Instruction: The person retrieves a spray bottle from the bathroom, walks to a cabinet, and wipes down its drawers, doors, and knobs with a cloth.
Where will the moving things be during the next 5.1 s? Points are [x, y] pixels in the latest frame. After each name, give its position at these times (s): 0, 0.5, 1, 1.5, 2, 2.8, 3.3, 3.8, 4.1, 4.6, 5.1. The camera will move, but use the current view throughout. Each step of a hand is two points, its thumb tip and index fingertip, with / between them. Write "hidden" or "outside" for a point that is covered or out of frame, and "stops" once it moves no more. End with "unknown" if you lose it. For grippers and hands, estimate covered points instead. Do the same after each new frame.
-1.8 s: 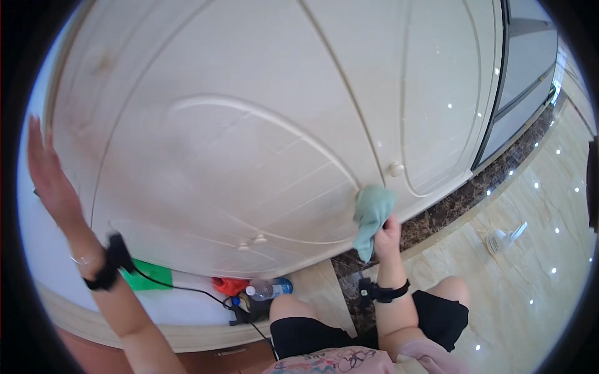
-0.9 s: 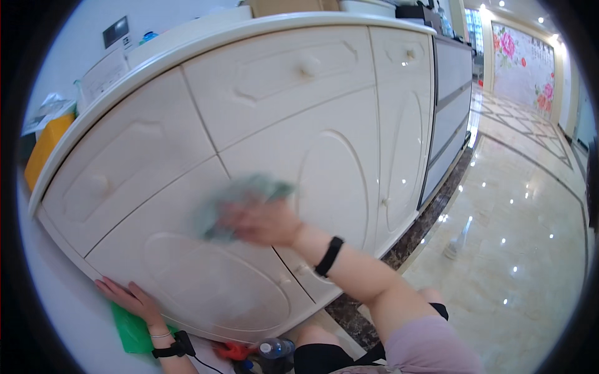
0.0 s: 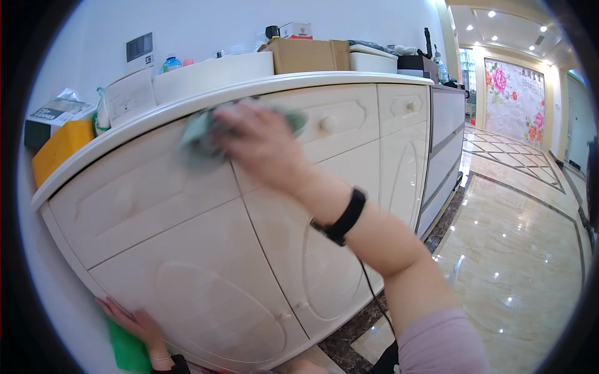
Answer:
light green cloth: [225, 131] [370, 109] [374, 108] [292, 132] [312, 118] [132, 153] [131, 167] [71, 220] [119, 224] [222, 191] [102, 189]
left hand: [130, 312]/[104, 298] [128, 307]/[103, 298] [127, 307]/[103, 297] [127, 304]/[103, 296] [127, 309]/[103, 301] [138, 306]/[113, 295] [139, 308]/[114, 296] [133, 309]/[110, 289] [151, 313]/[116, 294] [151, 313]/[115, 297] [151, 316]/[114, 301]
right hand: [234, 148]/[215, 136] [370, 115]/[368, 108] [359, 119]/[358, 104] [279, 159]/[280, 135] [326, 123]/[329, 110] [140, 189]/[126, 168] [151, 194]/[126, 177] [86, 239]/[62, 227] [137, 256]/[114, 241] [230, 200]/[212, 185] [105, 197]/[100, 194]

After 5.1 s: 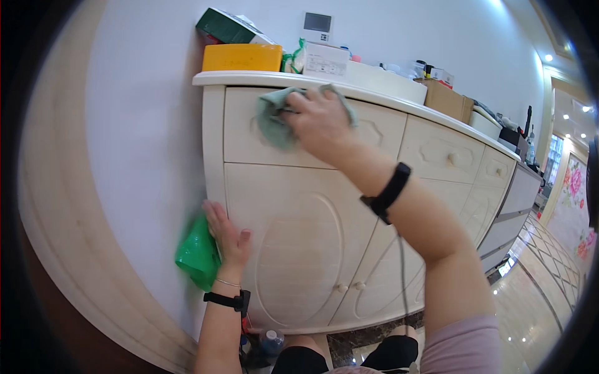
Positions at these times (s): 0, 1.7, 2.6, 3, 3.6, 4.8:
light green cloth: [295, 114] [266, 127] [278, 173] [386, 202] [307, 182] [250, 289]
left hand: [251, 231]/[213, 203] [251, 230]/[217, 203] [219, 296]/[199, 256] [270, 260]/[240, 228] [250, 307]/[237, 291] outside
right hand: [296, 121]/[288, 116] [270, 147]/[264, 130] [281, 211]/[268, 194] [372, 216]/[380, 198] [309, 209]/[288, 193] [264, 295]/[255, 294]

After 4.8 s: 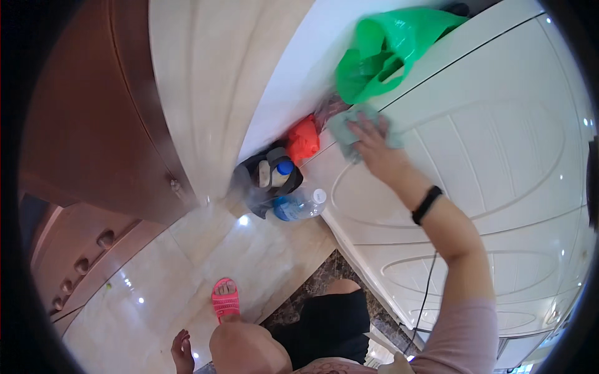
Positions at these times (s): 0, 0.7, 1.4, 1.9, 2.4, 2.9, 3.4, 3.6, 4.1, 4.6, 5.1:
light green cloth: [358, 131] [406, 172] [374, 227] [495, 255] [440, 245] [405, 232] [377, 272] [441, 247] [430, 231] [364, 263] [345, 250]
left hand: [185, 340]/[183, 331] [189, 337]/[190, 331] [189, 351]/[184, 340] [156, 282]/[154, 266] [425, 141]/[446, 124] [489, 117]/[517, 101] [492, 100]/[518, 86] [494, 95]/[520, 79] [495, 86]/[522, 71] [499, 94]/[525, 76] [493, 85]/[517, 71]
right hand: [364, 152]/[356, 141] [394, 197]/[394, 178] [372, 239]/[363, 227] [477, 251]/[494, 247] [435, 256]/[443, 244] [393, 230]/[407, 231] [384, 263]/[381, 267] [442, 241]/[449, 244] [422, 227]/[439, 231] [364, 259]/[367, 268] [339, 250]/[344, 251]

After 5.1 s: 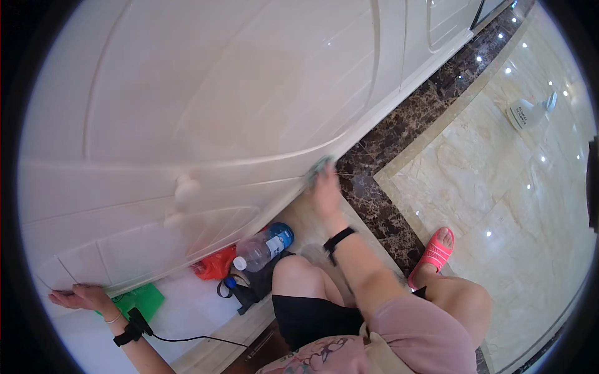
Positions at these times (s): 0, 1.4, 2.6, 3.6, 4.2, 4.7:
light green cloth: [319, 169] [262, 230] [266, 124] [366, 89] [221, 186] [359, 125]
clear plastic bottle with blue liquid: [264, 248] [265, 278] [340, 309] stops
left hand: [71, 284]/[53, 288] [267, 300]/[254, 293] unknown
right hand: [318, 181]/[322, 169] [262, 241]/[260, 237] [243, 137]/[239, 92] [358, 91]/[363, 68] [222, 194]/[205, 169] [369, 126]/[376, 109]

